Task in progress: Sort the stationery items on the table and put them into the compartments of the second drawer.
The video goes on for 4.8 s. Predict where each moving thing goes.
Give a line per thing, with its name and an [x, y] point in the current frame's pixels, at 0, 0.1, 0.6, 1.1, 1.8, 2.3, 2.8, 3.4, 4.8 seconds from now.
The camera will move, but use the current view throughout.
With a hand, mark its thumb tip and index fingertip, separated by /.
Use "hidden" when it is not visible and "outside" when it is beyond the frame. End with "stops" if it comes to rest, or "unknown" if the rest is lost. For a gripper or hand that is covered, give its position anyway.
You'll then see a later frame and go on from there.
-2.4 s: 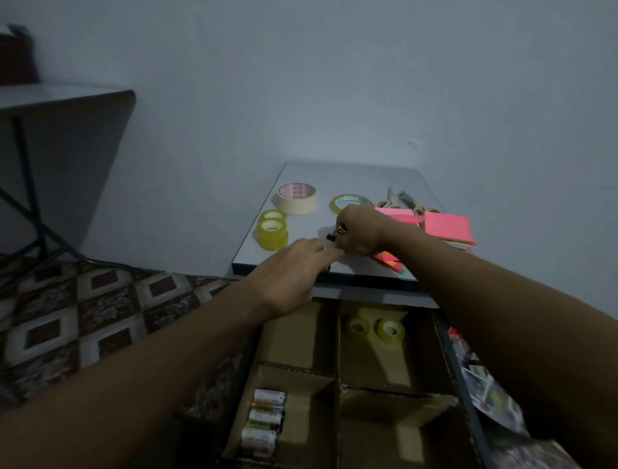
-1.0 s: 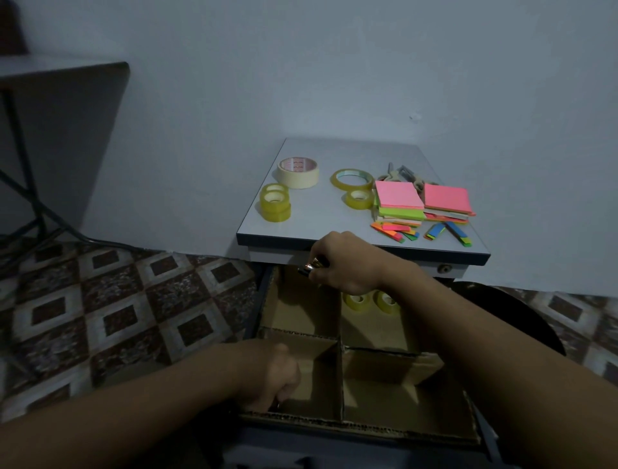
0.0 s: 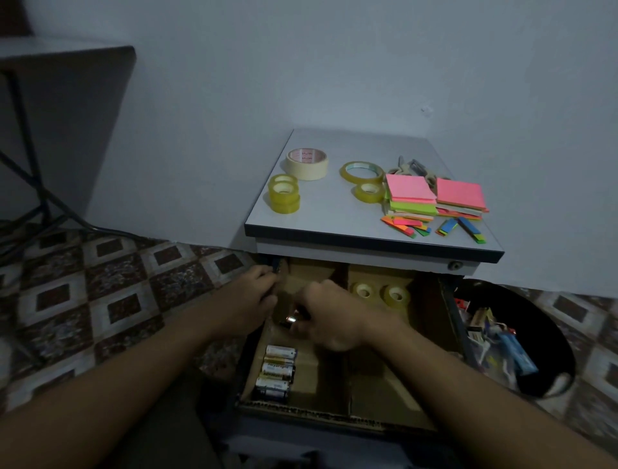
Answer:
bunch of small batteries: [295, 317] [280, 340] [268, 367] [270, 363] [271, 357] [271, 359] [271, 361] [270, 365] [274, 376]
left hand: [276, 293]/[282, 272] [277, 291]/[281, 267] [276, 289]/[282, 269] [276, 290]/[282, 270] [276, 289]/[281, 268] [277, 288]/[282, 267] [276, 289]/[281, 268] [276, 289]/[281, 268] [289, 266]/[288, 272]
right hand: [292, 324]/[292, 317] [280, 345]/[280, 339] [273, 371]/[279, 364] [277, 359]/[278, 347] [292, 356]/[280, 357] [292, 357]/[281, 361] [266, 362]/[276, 362] [286, 371]/[280, 367] [301, 311]/[299, 318]

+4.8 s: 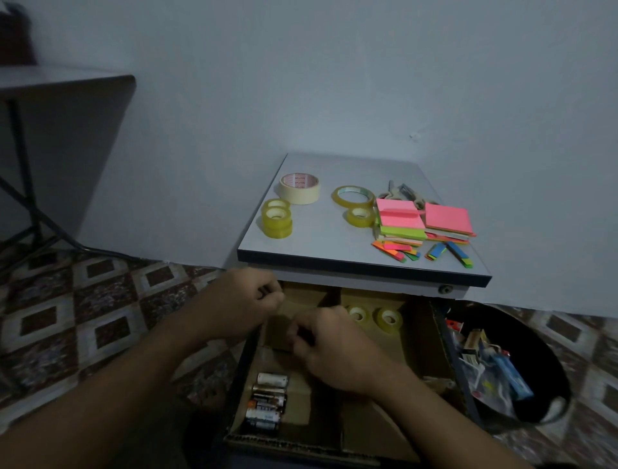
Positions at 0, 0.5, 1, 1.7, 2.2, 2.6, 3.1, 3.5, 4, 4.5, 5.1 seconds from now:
small yellow tape roll: [277, 217] [277, 217] [276, 216] [307, 220] [308, 221] [313, 214] [346, 214] stops
small yellow tape roll: [277, 229] [277, 229] [279, 228] [308, 232] [309, 229] [309, 229] [309, 229] [309, 229] [315, 231] stops
small yellow tape roll: [276, 205] [276, 205] [276, 205] [276, 205] [278, 208] [284, 211] [287, 215] [289, 204] [315, 222] stops
small yellow tape roll: [360, 217] [357, 215] [354, 214] [341, 220] stops
left hand: [280, 291]/[279, 298] [275, 205]/[271, 198] [288, 235]/[274, 200] [315, 237]/[300, 207] [286, 220]/[277, 194] [285, 223]/[277, 198] [292, 219]/[282, 195] [302, 210]/[288, 193] [323, 235]/[316, 205] [323, 238]/[322, 208] [320, 235]/[321, 213]
right hand: [292, 338]/[289, 346] [343, 219]/[339, 223] [353, 213]/[367, 217] [339, 218]/[346, 225] [305, 227]/[313, 200] [309, 217]/[317, 202] [338, 217]/[350, 205] [335, 219]/[349, 206] [335, 218]/[348, 199] [334, 224]/[345, 198] [335, 221]/[342, 214]

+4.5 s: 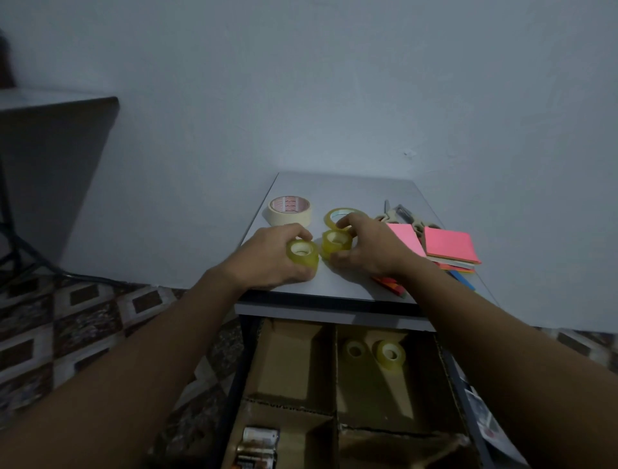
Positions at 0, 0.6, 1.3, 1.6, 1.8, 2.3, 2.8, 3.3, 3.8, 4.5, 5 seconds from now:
small yellow tape roll: [336, 240] [335, 242] [344, 240] [369, 257] [394, 296] [407, 359] [402, 352] [397, 346] [393, 340] stops
small yellow tape roll: [304, 263] [305, 264] [308, 263] [330, 285] [349, 321] [371, 375] hidden hidden hidden [358, 353] [358, 353]
small yellow tape roll: [302, 251] [303, 253] [305, 252] [327, 271] [346, 309] [370, 362] [371, 363] hidden hidden [357, 340] [357, 340]
small yellow tape roll: [333, 251] [332, 252] [341, 253] [364, 271] [387, 311] [401, 372] [397, 365] [394, 358] stops
left hand: [314, 272]/[313, 237] [311, 268]/[312, 244] [317, 267]/[308, 241] [341, 292]/[330, 263] [365, 333]/[355, 298] [378, 386]/[377, 353] [367, 380]/[370, 339] [357, 365]/[362, 325] [370, 367]/[360, 325] [375, 403]/[371, 379] [379, 399]/[375, 392]
right hand: [327, 255]/[338, 225] [328, 251]/[335, 244] [339, 254]/[349, 244] [362, 274]/[377, 266] [388, 318]/[404, 309] [404, 380]/[412, 367] [391, 362]/[392, 365] [392, 354]/[395, 337] [400, 370]/[405, 343] [390, 394]/[383, 385] [391, 392]/[387, 372]

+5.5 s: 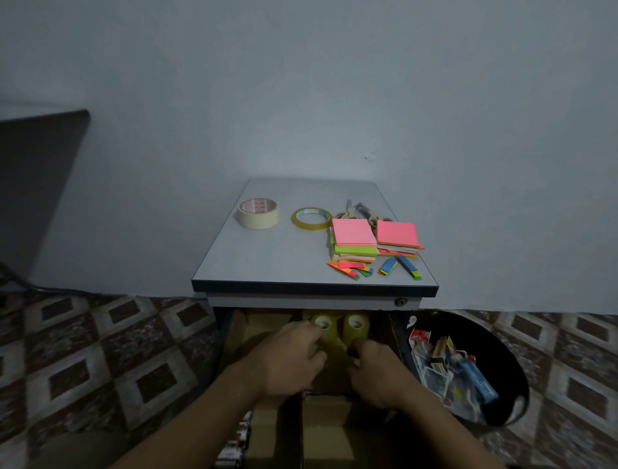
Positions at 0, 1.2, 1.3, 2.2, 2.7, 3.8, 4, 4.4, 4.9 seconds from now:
cream masking tape roll: [258, 213] [260, 211] [260, 211] [259, 226] [258, 251] [316, 309] [334, 335] [344, 350] [345, 367]
wide thin yellowish tape ring: [312, 218] [308, 217] [309, 217] [304, 228] [304, 251] [377, 310] [393, 325] [385, 337] [377, 342]
left hand: [327, 348]/[328, 345] [265, 227]/[252, 202] [268, 227]/[249, 198] [262, 239]/[252, 239] [260, 265]/[253, 261] [323, 332]/[313, 323] [345, 360]/[336, 351] [357, 368]/[345, 367] [355, 380]/[349, 363]
right hand: [346, 364]/[343, 351] [315, 215]/[314, 213] [311, 221]/[314, 219] [313, 233]/[307, 234] [308, 259]/[306, 260] [386, 330]/[381, 327] [402, 344]/[397, 341] [390, 350]/[388, 349] [380, 352]/[379, 348]

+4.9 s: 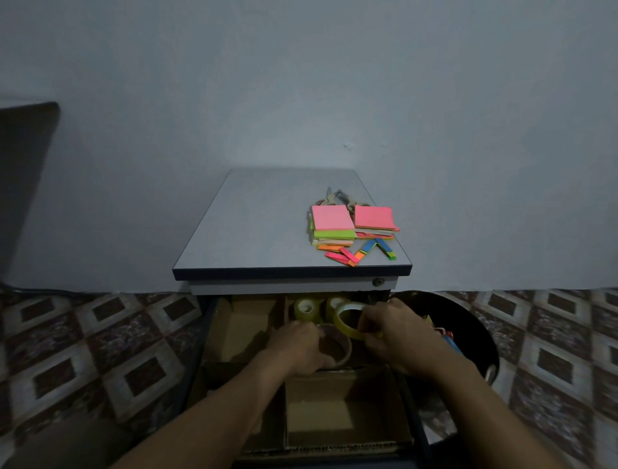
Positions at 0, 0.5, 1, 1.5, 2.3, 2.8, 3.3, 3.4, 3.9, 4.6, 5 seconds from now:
wide thin yellowish tape ring: [355, 320] [329, 334] [325, 347] stops
left hand: [335, 357]/[330, 342] [283, 316]/[291, 314] [275, 319]/[281, 315] [276, 325]/[279, 316] [277, 324]/[281, 318] [282, 324]/[285, 322] [281, 325]/[285, 322] [282, 325]/[285, 322] [280, 329]/[286, 320] [300, 303]/[303, 300] [310, 249]/[313, 251]
right hand: [356, 329]/[356, 325] [333, 339]/[328, 327] [334, 346]/[330, 337] [328, 333]/[337, 315] [327, 329]/[336, 325] [332, 325]/[342, 323] [332, 324]/[342, 319] [330, 324]/[343, 320] [331, 331]/[340, 333] [330, 328]/[340, 328] [327, 284]/[334, 287]

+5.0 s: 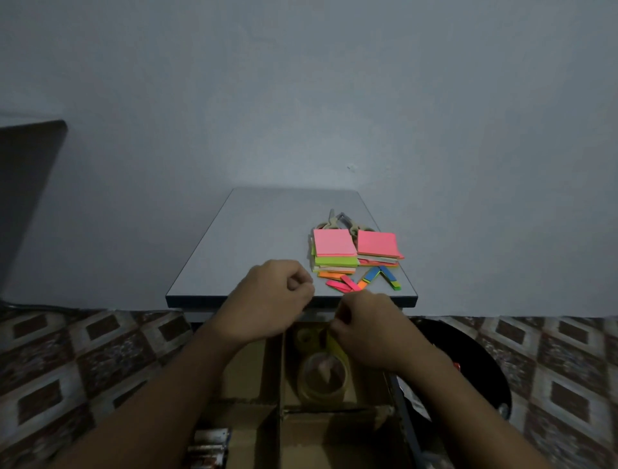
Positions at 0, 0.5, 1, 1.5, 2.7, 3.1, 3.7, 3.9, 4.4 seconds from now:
cream-handled scissors: [331, 222] [331, 222] [331, 222] [330, 223] [317, 221] [301, 219] [269, 199] [250, 205] [213, 299]
grey-beige-handled scissors: [351, 226] [351, 226] [351, 226] [351, 226] [357, 221] [350, 222] [340, 199] [321, 207] [272, 295]
red-handled scissors: hidden hidden hidden [321, 225] [312, 226] [299, 230] [293, 226] stops
left hand: [310, 280]/[313, 281] [309, 214]/[315, 219] [311, 204]/[312, 209] [328, 212]/[321, 217] [321, 228]/[314, 225] [302, 223]/[290, 222] [268, 200]/[266, 204] [251, 210]/[249, 215] [190, 300]/[197, 314]
right hand: [327, 317]/[334, 320] [351, 237]/[358, 249] [369, 200]/[371, 209] [371, 212]/[374, 216] [352, 227]/[364, 228] [344, 228]/[357, 225] [338, 194]/[339, 207] [319, 200]/[322, 215] [280, 285]/[273, 284]

